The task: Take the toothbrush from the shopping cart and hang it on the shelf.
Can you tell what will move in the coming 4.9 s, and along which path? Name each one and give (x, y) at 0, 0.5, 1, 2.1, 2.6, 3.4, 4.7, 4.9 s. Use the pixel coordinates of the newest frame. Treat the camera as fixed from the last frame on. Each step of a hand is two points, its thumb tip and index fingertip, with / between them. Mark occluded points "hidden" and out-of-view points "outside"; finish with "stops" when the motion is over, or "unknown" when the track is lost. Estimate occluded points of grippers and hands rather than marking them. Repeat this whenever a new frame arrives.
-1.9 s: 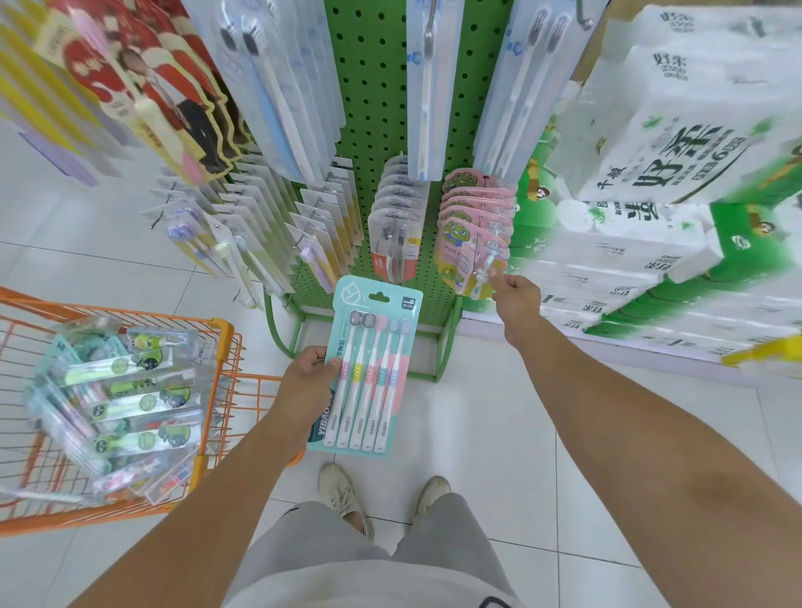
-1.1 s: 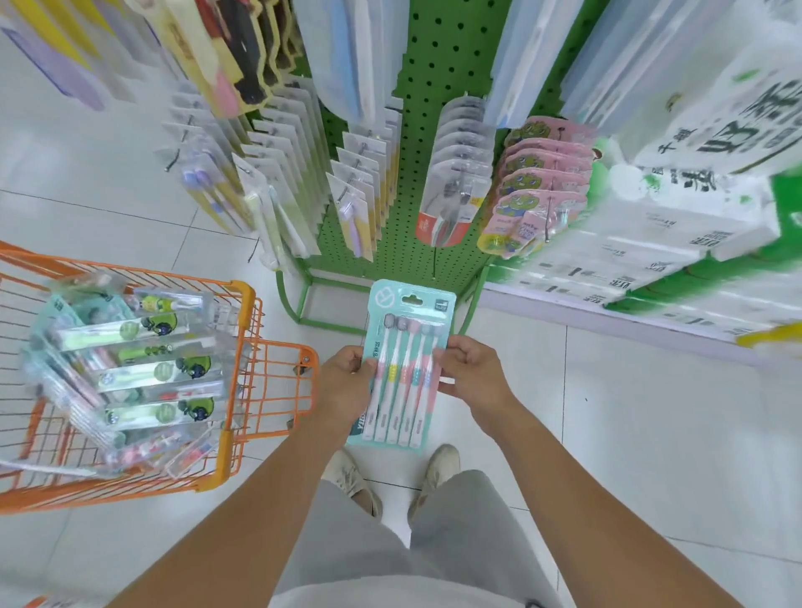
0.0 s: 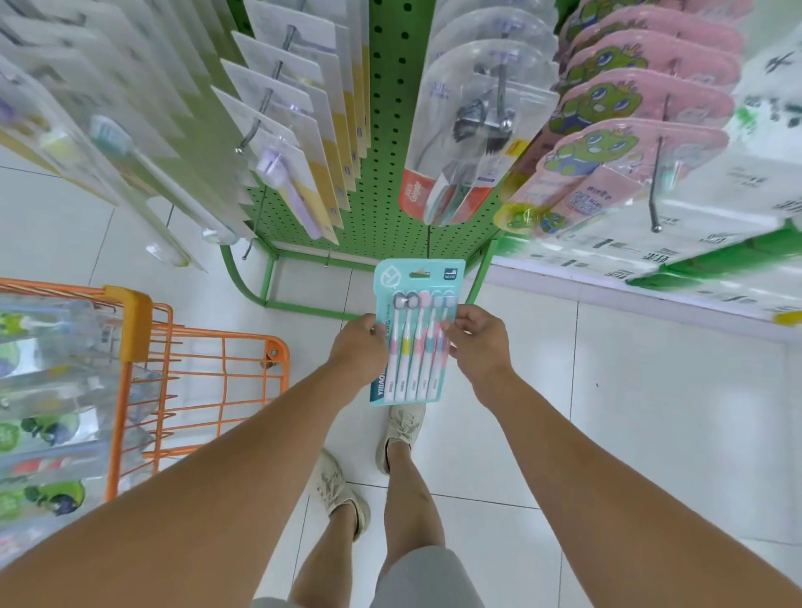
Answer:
teal five-toothbrush pack: (415, 332) (413, 218) stops
teal five-toothbrush pack: hidden hidden hidden outside outside outside (307, 402) (314, 379)
teal five-toothbrush pack: hidden hidden hidden outside outside outside (404, 409) (404, 337)
left hand: (378, 322)/(389, 331) (370, 322)/(366, 297) (305, 358)/(314, 337) outside outside outside (292, 417)/(288, 405) (294, 392)/(295, 385)
right hand: (445, 326)/(439, 318) (463, 273)/(470, 271) (398, 375)/(395, 382) outside outside outside (431, 388)/(424, 384) (431, 334)/(424, 323)

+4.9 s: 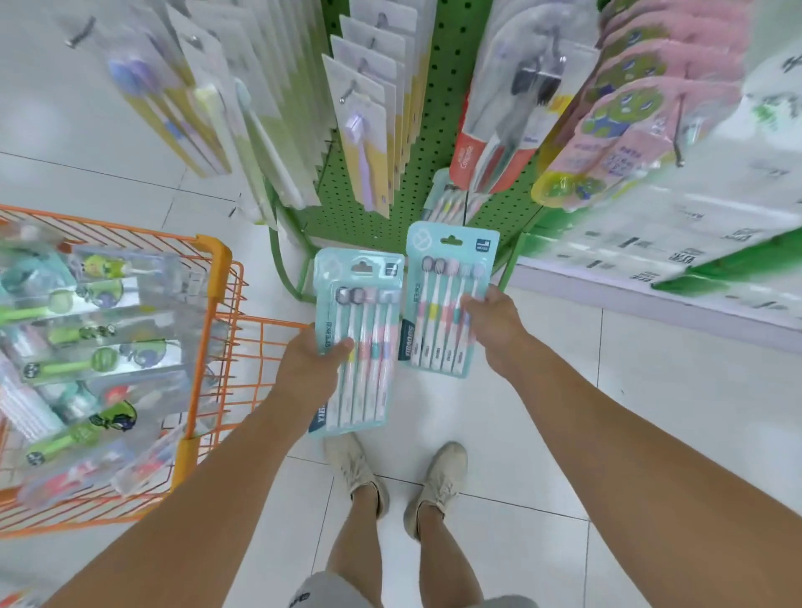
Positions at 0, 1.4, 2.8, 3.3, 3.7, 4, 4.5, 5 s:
teal five-toothbrush pack: (357, 341) (442, 311) (455, 216) stops
teal five-toothbrush pack: (445, 298) (461, 203) hidden hidden hidden hidden hidden hidden
teal five-toothbrush pack: hidden hidden (52, 366) (52, 366) (52, 366) (52, 366) outside outside
orange shopping cart: (100, 370) (100, 370) (100, 370) (92, 347) (34, 385) (81, 402) stops
left hand: (348, 336)/(347, 333) (428, 297)/(412, 289) outside outside outside outside outside outside
right hand: (469, 299)/(461, 290) (475, 283)/(469, 289) (116, 331)/(115, 295) (181, 358)/(184, 334) (55, 396)/(55, 398) outside outside outside

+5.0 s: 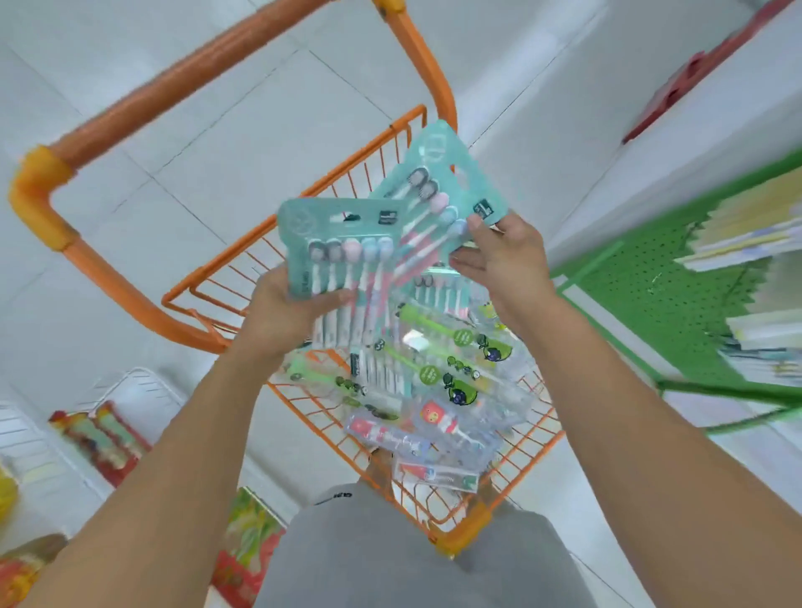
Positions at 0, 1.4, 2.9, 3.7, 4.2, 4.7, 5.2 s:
teal five-toothbrush pack: (341, 276) (731, 445) (774, 426) outside stops
teal five-toothbrush pack: (426, 213) outside outside hidden hidden hidden hidden
teal five-toothbrush pack: hidden hidden hidden hidden hidden (449, 301) (438, 314)
left hand: (353, 296)/(342, 275) (792, 463)/(792, 458) (797, 459)/(769, 446) outside (592, 407)/(586, 405) (434, 356)/(386, 346) (396, 297)/(370, 297)
right hand: (468, 220)/(461, 217) outside outside outside (660, 381)/(641, 370) (484, 310)/(480, 297) (440, 273)/(433, 254)

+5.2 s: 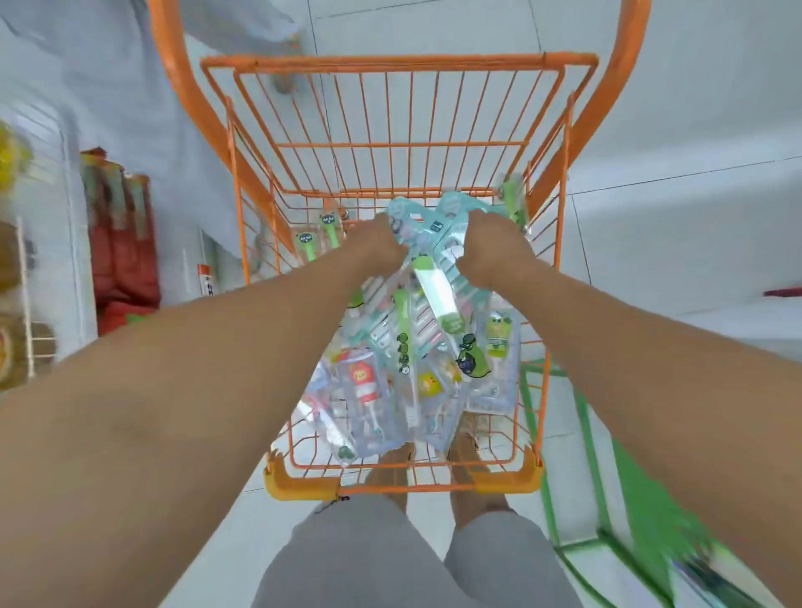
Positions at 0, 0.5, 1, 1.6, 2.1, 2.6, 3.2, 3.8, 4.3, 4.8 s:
teal five-toothbrush pack: (401, 251) (398, 263) (393, 244) (344, 177) (597, 504) outside outside outside outside outside
teal five-toothbrush pack: (432, 288) (429, 306) (461, 305) (582, 296) outside outside outside outside outside outside
left hand: (407, 244)/(385, 228) (421, 277)/(386, 241) (406, 258)/(385, 224) (367, 218)/(340, 204) outside/(646, 491) outside outside outside outside outside
right hand: (464, 250)/(472, 228) (464, 285)/(472, 256) (464, 271)/(478, 235) (663, 226)/(666, 208) outside outside outside outside outside outside

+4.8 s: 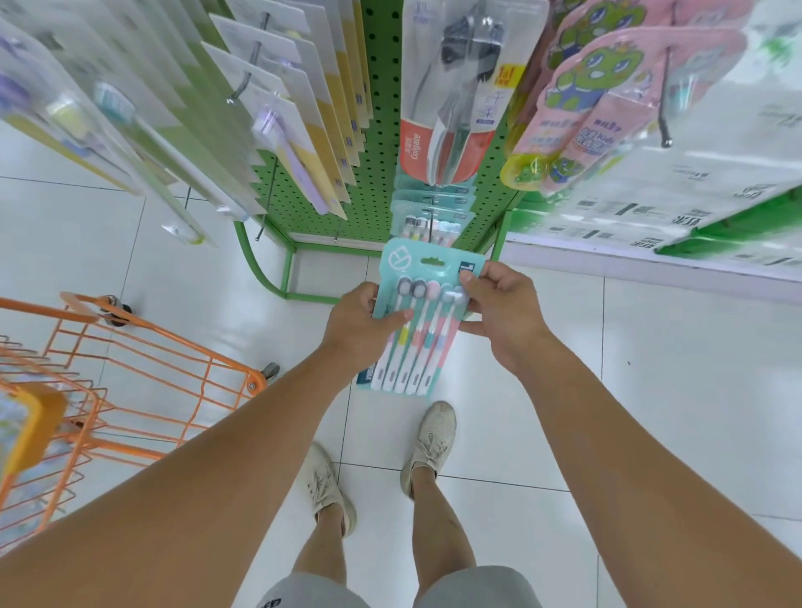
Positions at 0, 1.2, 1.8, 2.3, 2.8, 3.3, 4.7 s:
teal five-toothbrush pack: (417, 318) (418, 234) stops
teal five-toothbrush pack: outside outside outside outside outside outside (286, 383)
teal five-toothbrush pack: hidden hidden hidden hidden outside outside (406, 368)
left hand: (409, 309)/(397, 303) (314, 329)/(318, 320) outside outside outside outside (269, 364)/(272, 337)
right hand: (461, 278)/(455, 283) (442, 274)/(442, 282) outside outside outside outside (436, 366)/(422, 355)

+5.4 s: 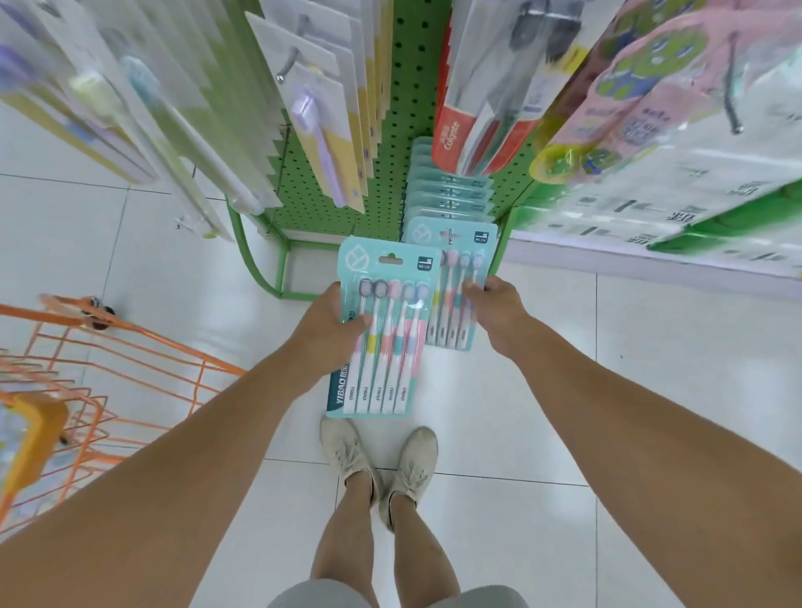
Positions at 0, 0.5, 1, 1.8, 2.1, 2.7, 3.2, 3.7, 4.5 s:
teal five-toothbrush pack: (382, 328) (431, 313) (440, 291) (440, 280) (443, 262) (382, 257) hidden hidden hidden
teal five-toothbrush pack: (449, 283) (448, 229) hidden hidden hidden hidden hidden hidden hidden
clear cartoon toothbrush pack: hidden hidden hidden hidden hidden outside outside outside (2, 384)
left hand: (366, 310)/(367, 294) (414, 302)/(415, 286) (416, 269)/(413, 270) (419, 279)/(412, 262) (417, 274)/(405, 243) (186, 292)/(185, 281) outside outside outside
right hand: (468, 287)/(460, 292) (469, 287)/(465, 275) (466, 266)/(465, 254) (467, 264)/(465, 253) (472, 252)/(483, 249) (219, 302)/(221, 305) outside outside outside

